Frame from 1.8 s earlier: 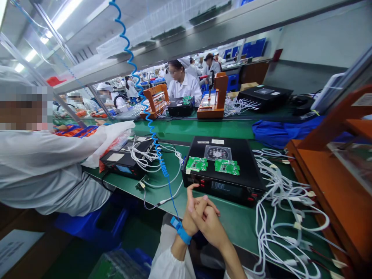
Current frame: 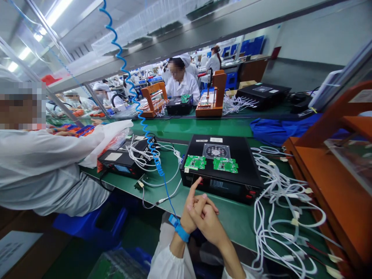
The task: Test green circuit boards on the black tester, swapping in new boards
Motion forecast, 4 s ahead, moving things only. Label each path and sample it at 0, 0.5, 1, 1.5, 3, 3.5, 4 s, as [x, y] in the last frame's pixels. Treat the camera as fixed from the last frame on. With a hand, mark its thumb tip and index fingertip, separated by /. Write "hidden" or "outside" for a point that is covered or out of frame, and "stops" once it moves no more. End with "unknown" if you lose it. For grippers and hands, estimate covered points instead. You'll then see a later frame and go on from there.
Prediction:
left hand: [206, 194]/[201, 179] [207, 194]/[205, 184] [206, 193]/[200, 187] [205, 193]/[199, 186] unknown
right hand: [186, 206]/[187, 208] [186, 207]/[188, 211] [186, 208]/[187, 206] [194, 200]/[215, 184] unknown

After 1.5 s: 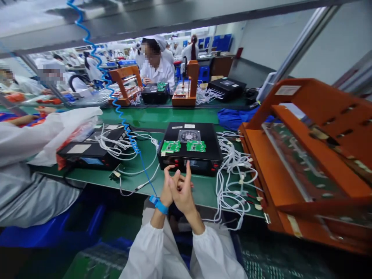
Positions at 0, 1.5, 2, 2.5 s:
clear tray of green circuit boards: [276, 265] hidden [299, 275] outside

